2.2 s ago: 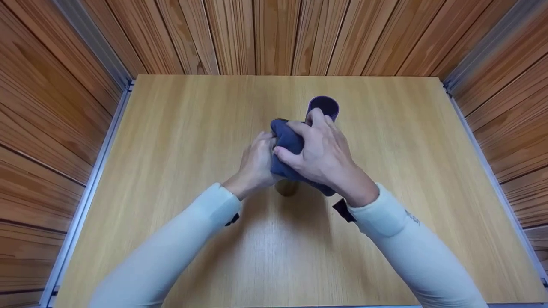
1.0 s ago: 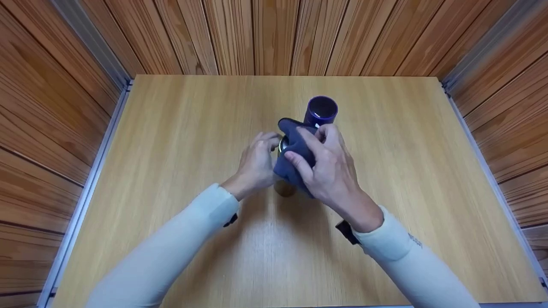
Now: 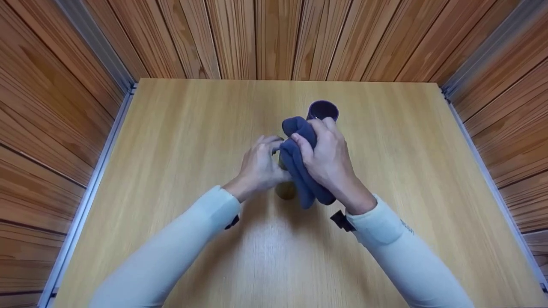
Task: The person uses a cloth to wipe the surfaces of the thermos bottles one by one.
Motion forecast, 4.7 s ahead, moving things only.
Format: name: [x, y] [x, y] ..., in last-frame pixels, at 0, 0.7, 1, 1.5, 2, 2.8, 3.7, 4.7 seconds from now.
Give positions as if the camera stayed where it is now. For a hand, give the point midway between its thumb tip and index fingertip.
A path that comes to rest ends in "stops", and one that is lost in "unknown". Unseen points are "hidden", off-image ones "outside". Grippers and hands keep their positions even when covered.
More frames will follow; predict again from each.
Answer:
dark blue-gray cloth: [301, 164] [284, 156] [293, 174] [300, 166] [309, 170] [313, 179] [316, 181] [314, 191]
olive-green metal thermos: [286, 177] [286, 187] [286, 187] [284, 179] [287, 170] [277, 155] [276, 143] [279, 145]
left hand: [302, 158] [299, 154] [301, 154] [301, 160] [301, 159] [280, 140] [256, 129] [256, 133]
right hand: [302, 132] [283, 143] [284, 139] [301, 130] [312, 135] [311, 147] [344, 149] [340, 160]

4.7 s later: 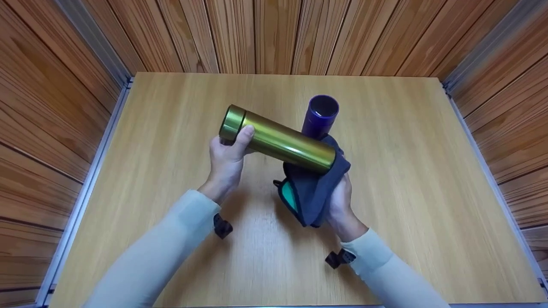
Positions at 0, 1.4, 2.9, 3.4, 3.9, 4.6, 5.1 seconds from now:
dark blue-gray cloth: [313, 187] hidden [324, 187] [317, 193] [310, 198] stops
olive-green metal thermos: [278, 140] [280, 144] [277, 148] [279, 146] [274, 144] [255, 134] [241, 133]
left hand: [255, 128] [257, 131] [256, 135] [255, 133] [259, 133] [254, 122] [247, 119]

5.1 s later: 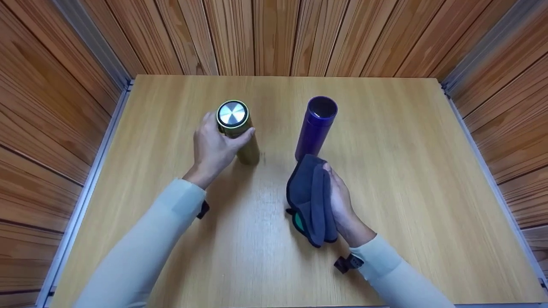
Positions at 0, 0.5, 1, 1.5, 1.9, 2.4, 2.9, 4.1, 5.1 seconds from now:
dark blue-gray cloth: [312, 200] [314, 200] [316, 200] [317, 200] [319, 200] [323, 199] [331, 196] [342, 196] [342, 196]
olive-green metal thermos: [240, 134] [233, 131] [230, 132] stops
left hand: [246, 121] [239, 119] [236, 119] [234, 117] [231, 120] [233, 141] [264, 153] [309, 121] [330, 108]
right hand: [326, 168] [325, 171] [322, 174] [322, 176] [323, 174] [329, 174] [336, 173] [350, 172] [350, 172]

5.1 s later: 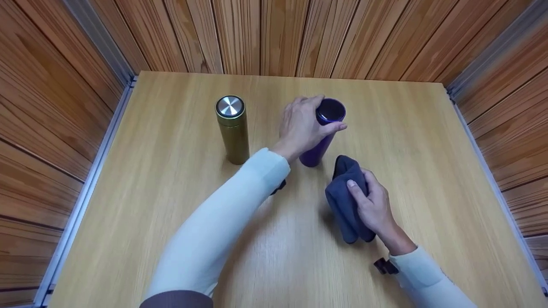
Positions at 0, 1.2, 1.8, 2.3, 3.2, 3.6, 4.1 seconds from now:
dark blue-gray cloth: [347, 199] [347, 200] [343, 199] [337, 194] [313, 179] [314, 186] [311, 187]
purple metal thermos: [321, 134] [304, 145] [297, 154] [296, 163] [295, 168] stops
left hand: [338, 110] [322, 124] [313, 135] [312, 145] [311, 155] stops
right hand: [355, 176] [355, 177] [352, 175] [347, 171] [321, 158] [318, 163] [319, 163]

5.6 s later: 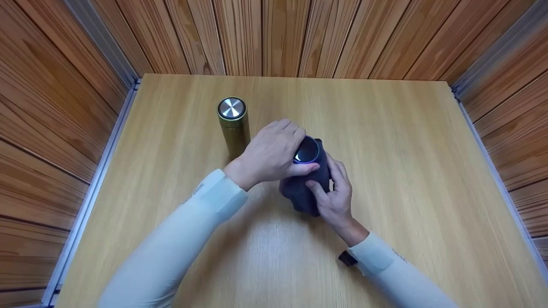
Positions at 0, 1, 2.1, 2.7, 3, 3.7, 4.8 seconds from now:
dark blue-gray cloth: [307, 188] [301, 203] [310, 210] [308, 206] [306, 212] [304, 201] [320, 167]
right hand: [318, 167] [311, 175] [310, 185] [312, 181] [311, 190] [312, 176] [324, 141]

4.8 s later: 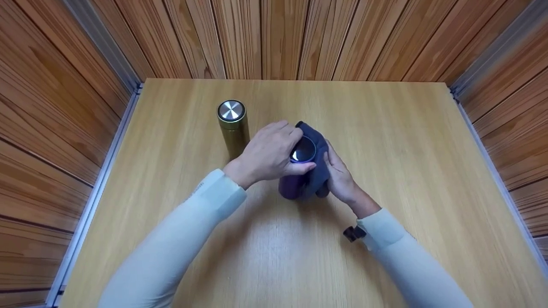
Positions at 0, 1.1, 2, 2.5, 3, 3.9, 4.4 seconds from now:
dark blue-gray cloth: [318, 168] [317, 172] [316, 188] [318, 173] [315, 182] [311, 197] [306, 209]
right hand: [322, 143] [317, 142] [316, 154] [313, 141] unknown

